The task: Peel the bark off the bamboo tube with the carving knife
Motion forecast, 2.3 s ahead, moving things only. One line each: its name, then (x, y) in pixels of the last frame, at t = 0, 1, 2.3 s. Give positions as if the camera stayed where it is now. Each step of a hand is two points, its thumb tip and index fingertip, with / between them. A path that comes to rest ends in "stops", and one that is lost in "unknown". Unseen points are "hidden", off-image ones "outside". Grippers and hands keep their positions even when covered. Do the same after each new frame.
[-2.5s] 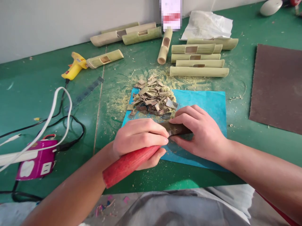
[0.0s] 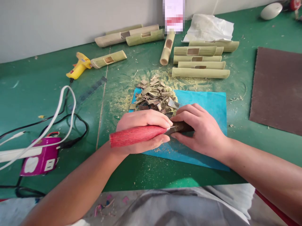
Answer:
red-handled carving knife: (140, 135) (136, 140) (132, 139)
left hand: (172, 138)/(171, 131) (168, 132)/(170, 134) (167, 131)/(169, 135)

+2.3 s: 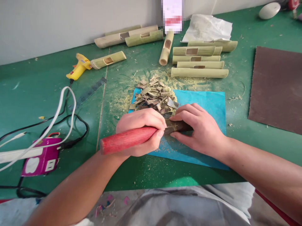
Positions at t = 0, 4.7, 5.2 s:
red-handled carving knife: (132, 139) hidden (117, 134)

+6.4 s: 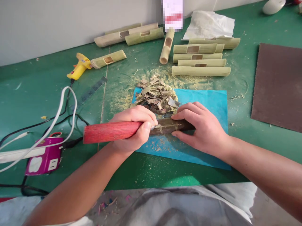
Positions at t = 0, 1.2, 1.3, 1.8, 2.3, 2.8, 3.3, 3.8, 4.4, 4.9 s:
red-handled carving knife: (118, 131) (120, 131) (119, 131) (125, 133) (125, 135) (122, 133) (123, 144) (131, 136) (141, 135) (143, 134)
dark bamboo tube with bark: (171, 126) (171, 126) (171, 126) (172, 126) (172, 126) (172, 126) (172, 126) (175, 126) (179, 126) (181, 126)
left hand: (153, 121)/(154, 127) (155, 122)/(155, 129) (155, 123)/(155, 129) (160, 126)/(160, 131) (159, 126)/(160, 131) (156, 124)/(158, 131) (162, 130)/(162, 136) (168, 135)/(165, 129) (176, 140)/(173, 131) (178, 141)/(174, 131)

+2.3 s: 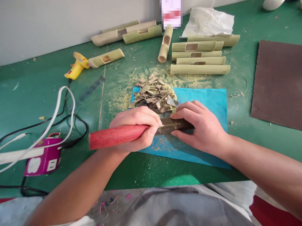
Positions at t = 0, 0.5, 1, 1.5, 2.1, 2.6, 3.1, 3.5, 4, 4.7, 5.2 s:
red-handled carving knife: (123, 135) (120, 133) (121, 144) (129, 136) (139, 135) (141, 133) (140, 134) (142, 132) (121, 143) (126, 135) (116, 142)
dark bamboo tube with bark: (171, 125) (171, 125) (171, 125) (174, 125) (178, 125) (180, 125) (179, 125) (180, 124) (171, 125) stops
left hand: (157, 125)/(159, 130) (154, 123)/(156, 130) (160, 129)/(160, 135) (167, 134)/(164, 129) (175, 140)/(171, 130) (177, 141)/(173, 130) (167, 133)/(173, 129) (173, 132)/(175, 131) (159, 131)/(159, 136) (155, 132)/(162, 129) (145, 127)/(151, 130)

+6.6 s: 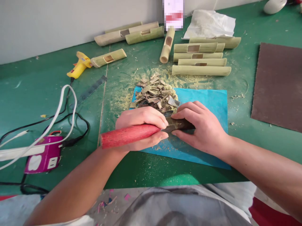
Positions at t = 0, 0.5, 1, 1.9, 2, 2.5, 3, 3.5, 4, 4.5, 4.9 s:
red-handled carving knife: (133, 134) (122, 135) (139, 136) (128, 135) (134, 133) (142, 135) (124, 142) (134, 130) (123, 128) (123, 128) (117, 128)
left hand: (170, 133)/(167, 132) (164, 131)/(162, 132) (171, 142)/(175, 131) (167, 129)/(169, 131) (170, 133)/(170, 129) (172, 140)/(176, 130) (159, 130)/(163, 134) (163, 128)/(166, 126) (157, 127)/(158, 130) (155, 125)/(156, 127) (151, 124)/(151, 127)

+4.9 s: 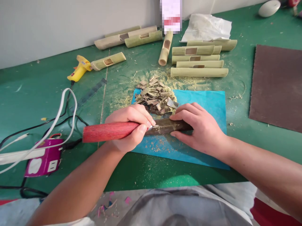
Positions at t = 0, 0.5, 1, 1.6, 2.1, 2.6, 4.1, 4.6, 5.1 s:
red-handled carving knife: (117, 131) (124, 133) (128, 131) (137, 131) (138, 131) (140, 135) (120, 138) (119, 134) hidden
dark bamboo tube with bark: (169, 126) (171, 126) (172, 126) (175, 127) (176, 127) (178, 126) (169, 126) (170, 126) (167, 119)
left hand: (150, 126)/(150, 129) (157, 127)/(158, 129) (162, 132)/(160, 128) (162, 143)/(167, 129) (164, 138)/(167, 129) (170, 136)/(171, 132) (153, 130)/(153, 133) (152, 126)/(153, 128) unknown
right hand: (173, 130)/(171, 122) (173, 130)/(171, 122) (173, 131)/(172, 121) (173, 131)/(172, 121) (173, 131)/(171, 122) (173, 130)/(171, 122) (174, 131)/(172, 122) (174, 131)/(171, 120) (177, 124)/(174, 115)

